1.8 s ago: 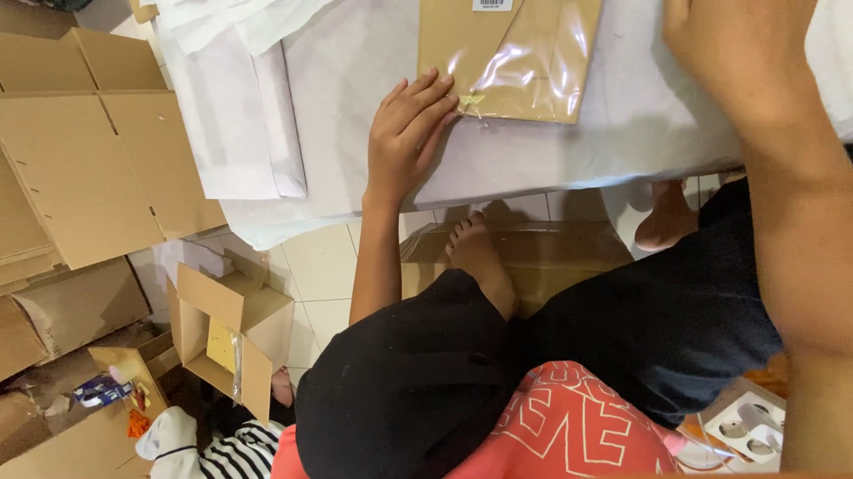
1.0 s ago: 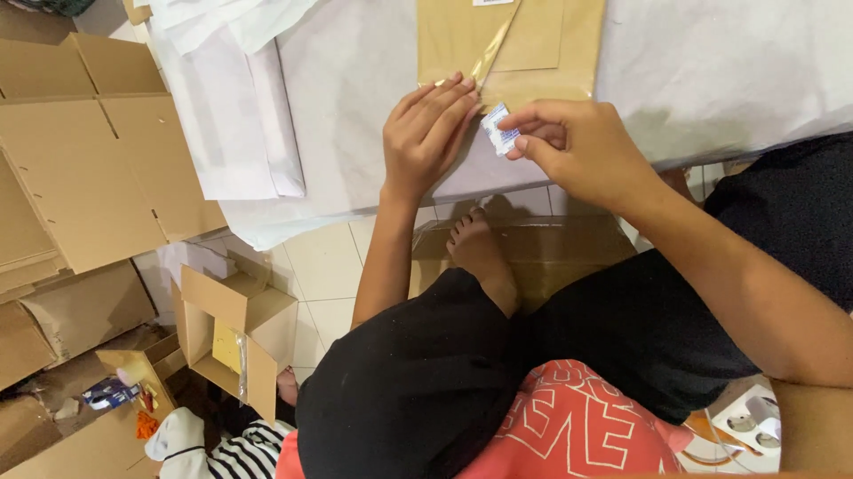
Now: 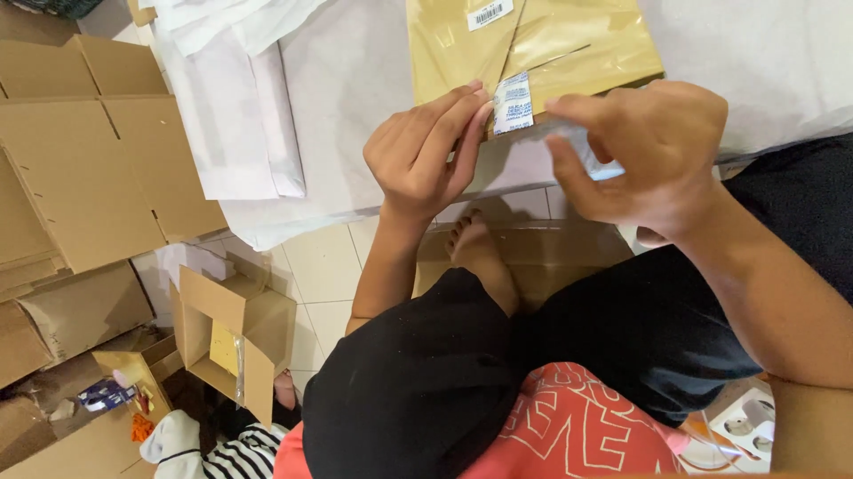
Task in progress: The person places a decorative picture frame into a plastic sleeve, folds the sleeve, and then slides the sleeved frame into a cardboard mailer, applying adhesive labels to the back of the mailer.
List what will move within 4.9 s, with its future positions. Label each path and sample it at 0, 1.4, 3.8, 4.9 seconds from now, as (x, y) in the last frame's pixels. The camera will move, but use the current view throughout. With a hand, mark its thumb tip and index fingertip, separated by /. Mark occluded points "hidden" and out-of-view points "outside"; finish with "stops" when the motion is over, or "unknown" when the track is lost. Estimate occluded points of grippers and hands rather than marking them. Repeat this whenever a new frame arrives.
picture frame in clear plastic sleeve: (529, 47) (541, 103) outside outside
white and blue silica gel packet: (512, 102) (506, 183) outside hidden
left hand: (482, 101)/(482, 97) (468, 172)/(466, 181) (520, 119)/(517, 113) (513, 84)/(513, 79)
right hand: (555, 127)/(553, 116) (565, 217)/(551, 220) outside (602, 92)/(608, 56)

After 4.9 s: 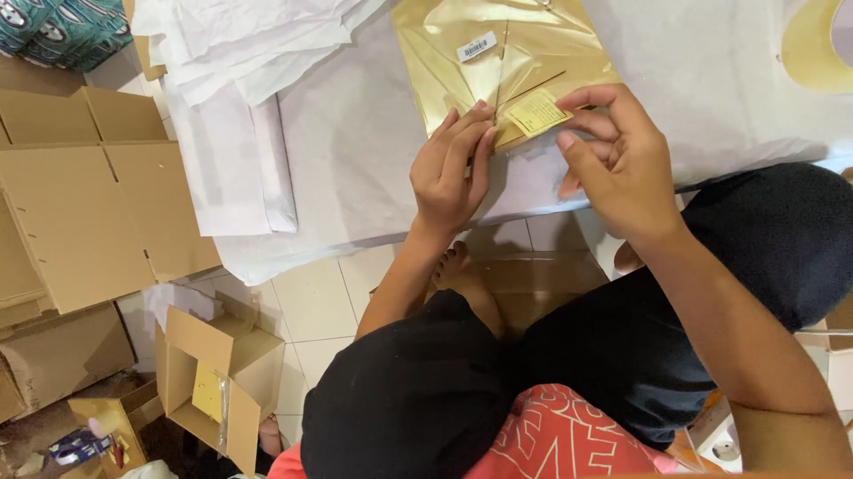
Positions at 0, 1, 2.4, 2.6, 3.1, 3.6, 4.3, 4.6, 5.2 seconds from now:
picture frame in clear plastic sleeve: (504, 56) (508, 74) (508, 77) (510, 77) (512, 78) (513, 79) (513, 82) (500, 79) (495, 82)
white and blue silica gel packet: hidden (477, 11) (476, 15) (476, 15) (477, 17) (477, 18) (477, 19) (458, 17) (456, 17)
small yellow printed label: (536, 112) (529, 135) (528, 140) (528, 142) (518, 140) (534, 134) (536, 135) (524, 127) (514, 134)
left hand: (487, 132)/(487, 127) (479, 145)/(479, 143) (477, 148)/(476, 143) (476, 147)/(476, 144) (482, 150)/(480, 148) (483, 152)/(483, 147) (498, 161)/(504, 160) (491, 152)/(492, 152) (485, 156)/(487, 153)
right hand: (562, 138)/(565, 109) (550, 146)/(547, 143) (539, 164)/(534, 144) (547, 163)/(542, 148) (555, 144)/(555, 143) (536, 172)/(533, 147) (528, 167)/(545, 121) (542, 169)/(534, 113) (520, 167)/(531, 123)

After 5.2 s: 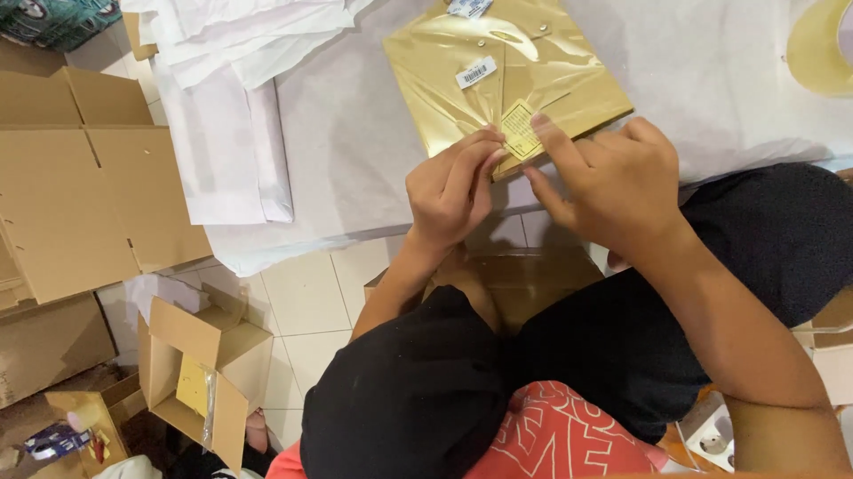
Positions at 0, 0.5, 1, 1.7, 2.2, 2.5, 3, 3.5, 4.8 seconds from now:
picture frame in clear plastic sleeve: (505, 75) (503, 77) (506, 77) (502, 73) (497, 77) (495, 77) (490, 75) (488, 77) (479, 84)
white and blue silica gel packet: (469, 7) (470, 7) (468, 10) (463, 8) (458, 12) (456, 13) (452, 9) (449, 12) (437, 26)
small yellow printed label: (521, 129) (525, 132) (528, 132) (525, 136) (521, 138) (510, 128) (508, 108) (509, 93) (524, 85)
left hand: (494, 149)/(495, 147) (499, 155)/(503, 153) (492, 148)/(494, 149) (498, 149)/(495, 148) (495, 148)/(494, 149) (489, 145)/(489, 146) (486, 148)/(486, 146) (483, 152)/(482, 150) (472, 161)/(473, 158)
right hand: (527, 163)/(539, 118) (531, 171)/(541, 109) (537, 159)/(534, 142) (555, 149)/(522, 153) (531, 158)/(524, 161) (539, 161)/(526, 164) (526, 160)/(524, 163) (520, 163)/(520, 168) (523, 173)/(520, 185)

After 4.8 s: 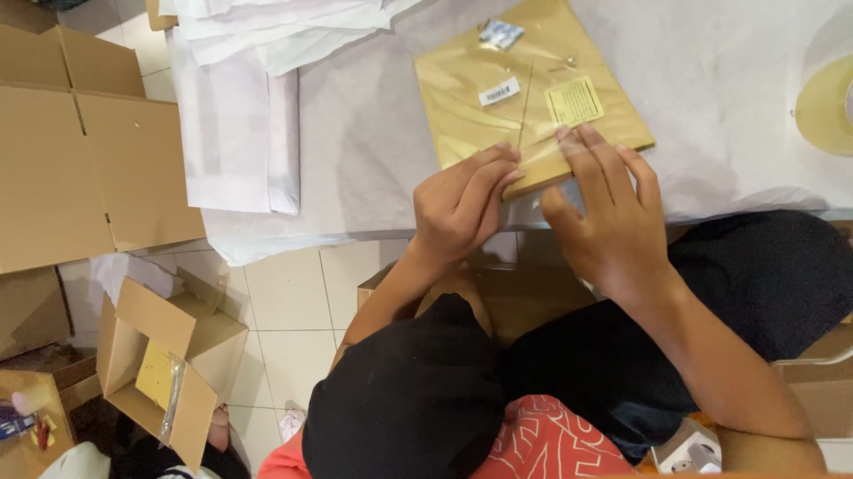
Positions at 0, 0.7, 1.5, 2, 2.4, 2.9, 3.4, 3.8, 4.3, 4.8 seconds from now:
picture frame in clear plastic sleeve: (532, 96) (517, 102) (542, 151) (546, 141) (544, 148) (526, 131) (520, 113) (518, 108) (516, 106) (514, 114)
white and blue silica gel packet: (500, 35) (481, 41) (489, 88) (491, 82) (486, 95) (477, 74) (481, 48) (481, 45) (487, 41) (491, 44)
small yellow printed label: (573, 102) (558, 97) (575, 132) (582, 114) (577, 120) (560, 108) (560, 96) (558, 96) (560, 101) (564, 105)
left hand: (518, 169)/(516, 167) (518, 183)/(514, 181) (515, 142)/(532, 94) (539, 129)/(574, 87) (524, 173)/(557, 115) (496, 211)/(539, 180) (509, 201)/(525, 191) (511, 206)/(518, 204) (512, 204)/(518, 207) (522, 215)/(526, 216)
right hand: (561, 187)/(556, 198) (553, 192)/(551, 199) (581, 230)/(582, 239) (597, 218)/(599, 233) (607, 222)/(599, 230) (576, 218)/(570, 216) (551, 194)/(556, 197) (547, 200)/(553, 202) (540, 192)/(546, 194) (534, 185)/(550, 130)

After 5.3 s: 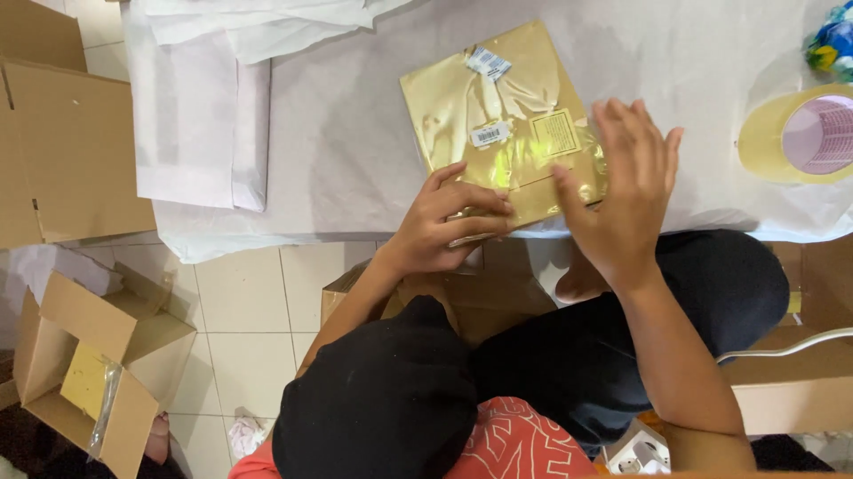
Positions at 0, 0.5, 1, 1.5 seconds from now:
picture frame in clear plastic sleeve: (507, 130) (477, 139) (490, 98) (491, 76)
left hand: (499, 225)/(508, 230) (423, 217)/(419, 175) (342, 106)/(372, 77) (348, 88)/(392, 55)
right hand: (554, 163)/(596, 106) (633, 139)/(633, 90) (599, 124)/(600, 114) (558, 143)/(573, 129)

